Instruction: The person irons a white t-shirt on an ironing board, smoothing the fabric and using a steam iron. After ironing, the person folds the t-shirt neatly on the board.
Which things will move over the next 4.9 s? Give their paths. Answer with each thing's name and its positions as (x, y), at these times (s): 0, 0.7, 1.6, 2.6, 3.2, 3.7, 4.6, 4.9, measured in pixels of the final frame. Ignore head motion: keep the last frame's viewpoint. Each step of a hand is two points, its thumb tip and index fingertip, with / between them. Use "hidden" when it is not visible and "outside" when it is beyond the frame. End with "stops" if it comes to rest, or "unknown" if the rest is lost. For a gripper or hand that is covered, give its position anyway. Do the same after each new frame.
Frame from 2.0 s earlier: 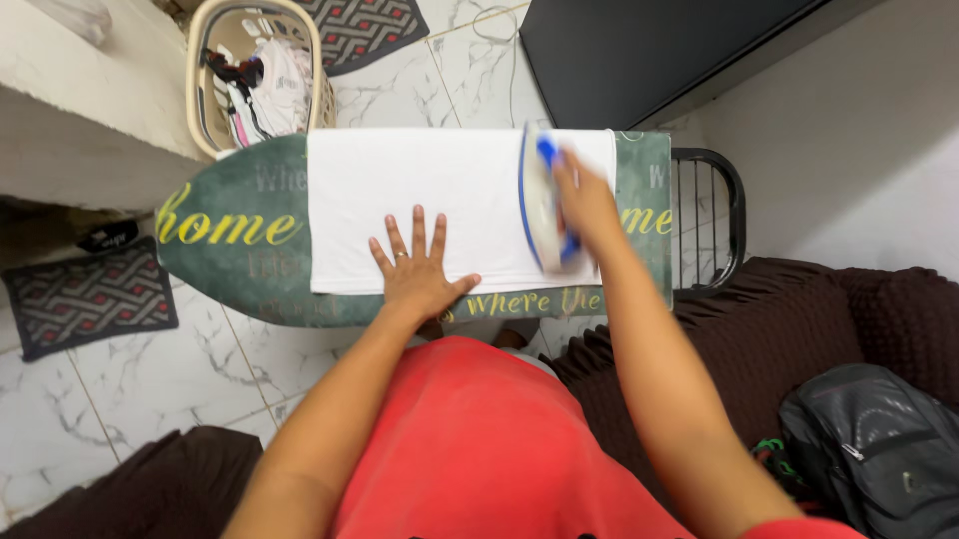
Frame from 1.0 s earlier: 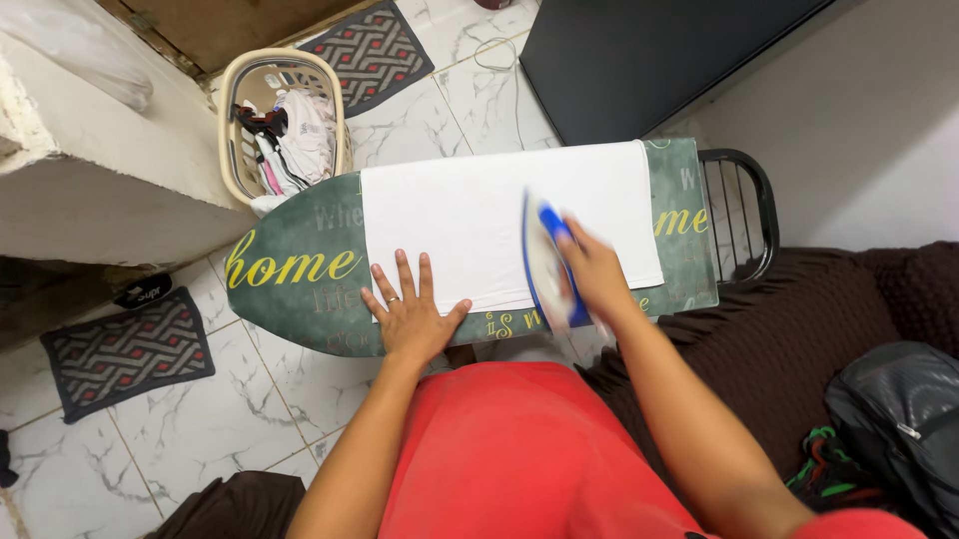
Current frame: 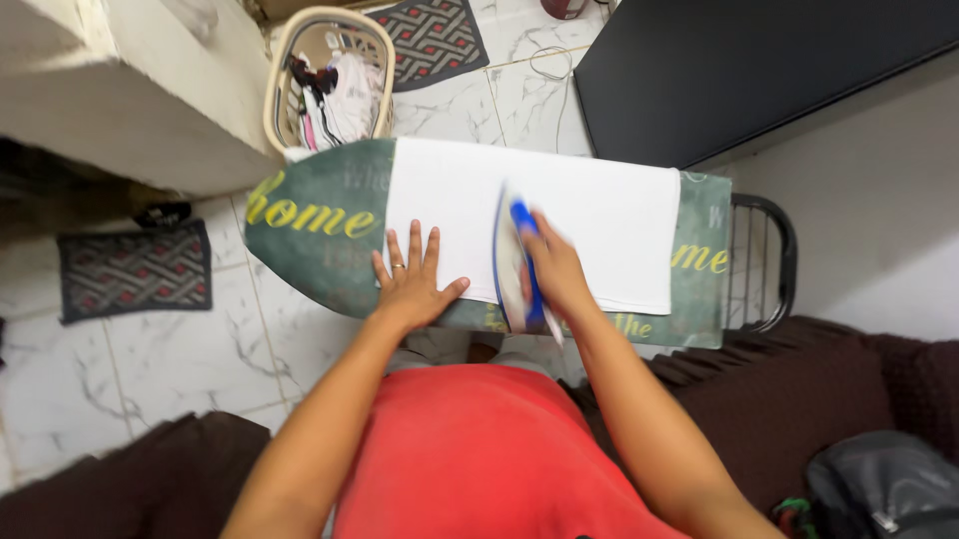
blue and white steam iron: (518, 265) (485, 298) (443, 204) (432, 220) (431, 249) (433, 290) (502, 228) (488, 279)
left hand: (468, 284)/(432, 228) (393, 278)/(371, 225) (390, 274)/(369, 221) (390, 276)/(370, 222) (390, 277)/(366, 220) (381, 268)/(353, 214) (383, 279)/(345, 215) (384, 281)/(346, 217)
right hand: (527, 235)/(530, 209) (494, 274)/(501, 251) (440, 166)/(444, 146) (414, 193)/(418, 171) (412, 227)/(412, 201) (424, 291)/(409, 258) (498, 201)/(506, 176) (483, 263)/(491, 233)

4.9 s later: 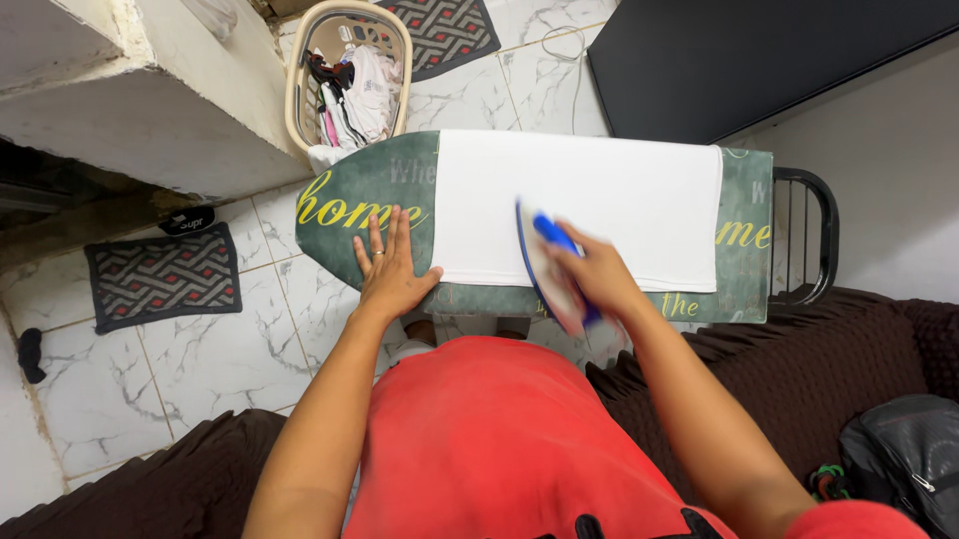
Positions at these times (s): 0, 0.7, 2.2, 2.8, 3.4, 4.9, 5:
blue and white steam iron: (554, 268) (506, 302) (695, 246) (706, 342) (745, 263) (841, 272) (852, 271)
left hand: (440, 274)/(400, 210) (414, 245)/(398, 211) (553, 267)/(543, 230) (619, 242)/(618, 208) (653, 292)/(641, 234) (735, 276)/(732, 226) (711, 265)/(709, 219)
right hand: (552, 252)/(553, 222) (495, 311)/(467, 272) (666, 238)/(650, 219) (685, 352)/(675, 324) (747, 223)/(752, 215) (837, 243)/(842, 238) (845, 243)/(871, 228)

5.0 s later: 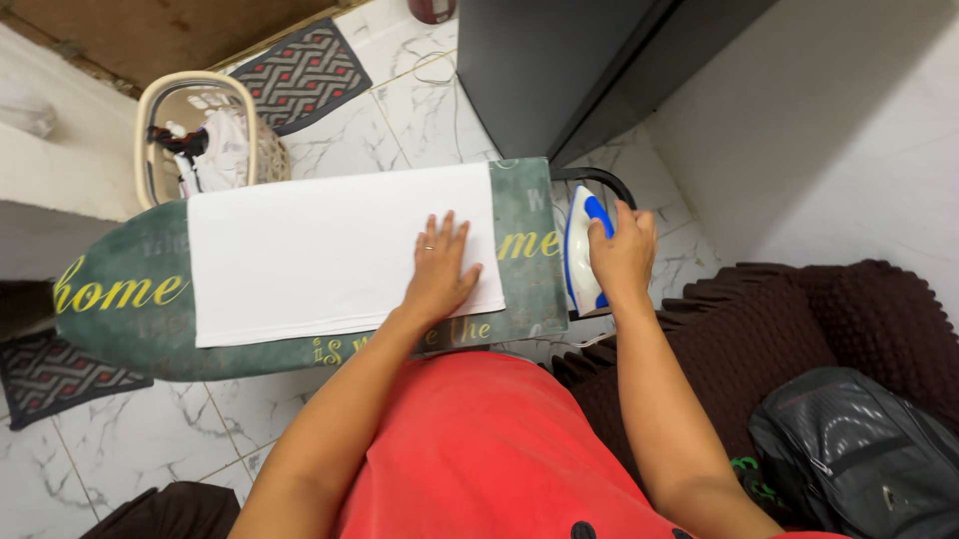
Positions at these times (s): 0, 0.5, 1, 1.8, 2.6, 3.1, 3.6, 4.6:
blue and white steam iron: (590, 252) (549, 256) stops
white v-neck t-shirt: (345, 252) (337, 252) (329, 262) (335, 273) (338, 260) (342, 273) (329, 271) (270, 281)
left hand: (478, 269)/(464, 222) (217, 288)/(177, 273) (172, 312)/(176, 313) (185, 314)/(182, 322) (197, 315)/(179, 315) (204, 385)/(192, 392) (225, 292)/(222, 287) (259, 187)/(237, 203)
right hand: (598, 221)/(618, 201) (466, 265)/(494, 235) (483, 301)/(488, 310) (466, 285)/(485, 291) (479, 277)/(502, 276) (499, 344)/(518, 347) (435, 226)/(453, 206) (319, 365)/(315, 356)

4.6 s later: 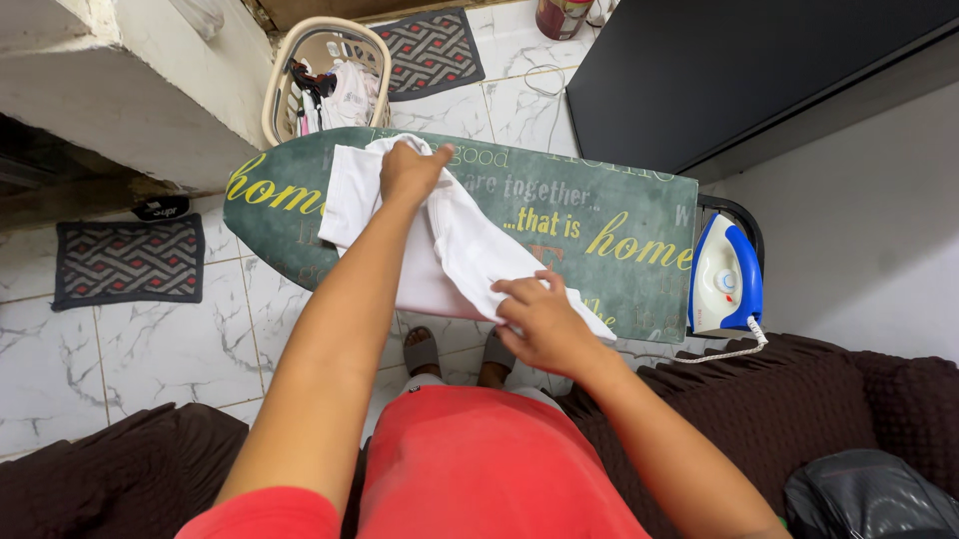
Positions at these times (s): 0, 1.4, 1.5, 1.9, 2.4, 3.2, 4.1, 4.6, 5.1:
white v-neck t-shirt: (442, 240) (388, 299) (380, 318) (343, 332) (323, 378) (398, 294) (493, 184) (514, 217) (489, 226)
left hand: (451, 151)/(417, 160) (342, 260)/(348, 254) (344, 278)/(353, 272) (313, 330)/(320, 325) (282, 346)/(300, 332) (182, 215)/(198, 203) (294, 80)/(293, 79) (392, 230)/(396, 208) (368, 283)/(377, 274)
right hand: (504, 329)/(505, 319) (485, 273)/(477, 244) (464, 283)/(458, 240) (409, 347)/(405, 298) (456, 368)/(478, 294) (571, 366)/(573, 354) (633, 76)/(648, 53) (633, 216)/(647, 195) (644, 272)/(641, 263)

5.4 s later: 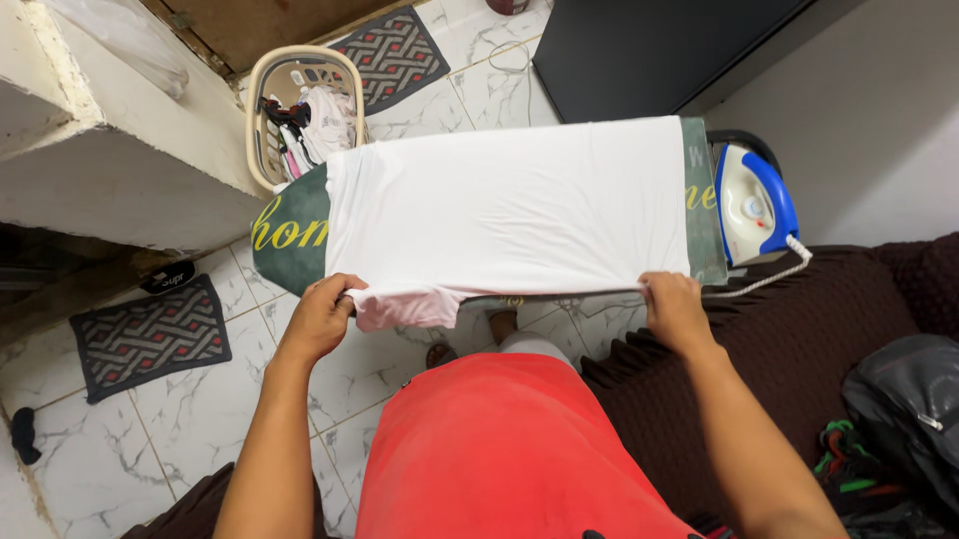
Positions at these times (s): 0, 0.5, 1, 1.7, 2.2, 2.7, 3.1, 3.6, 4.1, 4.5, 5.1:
white v-neck t-shirt: (506, 214) (522, 220) (512, 170) (520, 168) (520, 167) (509, 133) (512, 110) (520, 173) (525, 192) (534, 191) (537, 182)
left hand: (345, 303)/(359, 288) (355, 324)/(366, 317) (329, 139)/(332, 159) (331, 219)/(329, 220) (331, 232)/(326, 228) (272, 118)/(275, 119) (261, 169)/(259, 166) (331, 249)/(327, 245) (332, 294)/(328, 291) (404, 173)/(388, 167) (375, 135)/(369, 127)
right hand: (648, 293)/(642, 284) (731, 286)/(730, 276) (697, 128)/(705, 127) (685, 188)/(703, 186) (700, 188)/(710, 183) (734, 108)/(723, 108) (759, 146)/(764, 141) (705, 210)/(708, 216) (718, 253)/(728, 255) (684, 206)/(684, 188) (699, 196)/(712, 168)

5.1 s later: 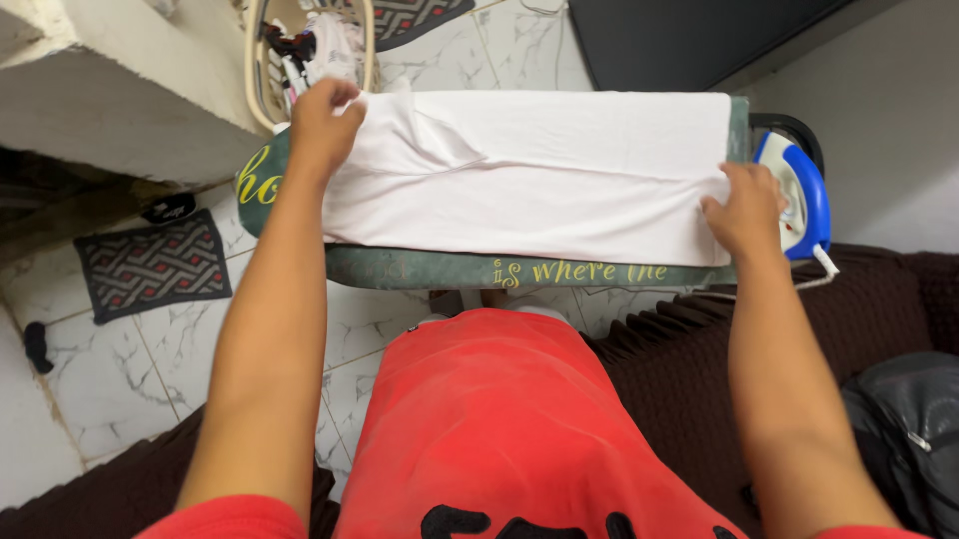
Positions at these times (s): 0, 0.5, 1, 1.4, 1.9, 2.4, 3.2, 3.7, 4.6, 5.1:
white v-neck t-shirt: (527, 174) (510, 178) (524, 196) (506, 197) (524, 191) (524, 184) (521, 183) (511, 181) (505, 183) (514, 183)
left hand: (357, 105)/(351, 96) (309, 229)/(297, 241) (310, 265)/(302, 257) (309, 275)/(270, 252) (426, 259)/(397, 216) (435, 190)/(412, 155) (496, 301)/(504, 260) (326, 263)/(310, 248) (315, 264)/(271, 235) (323, 264)/(331, 268)
right hand: (706, 202)/(724, 172) (712, 250)/(697, 264) (760, 254)/(756, 252) (727, 255)/(748, 263) (681, 277)/(681, 270) (692, 201)/(694, 187) (609, 294)/(621, 251) (509, 266)/(501, 248) (517, 283)/(505, 260) (717, 260)/(705, 270)

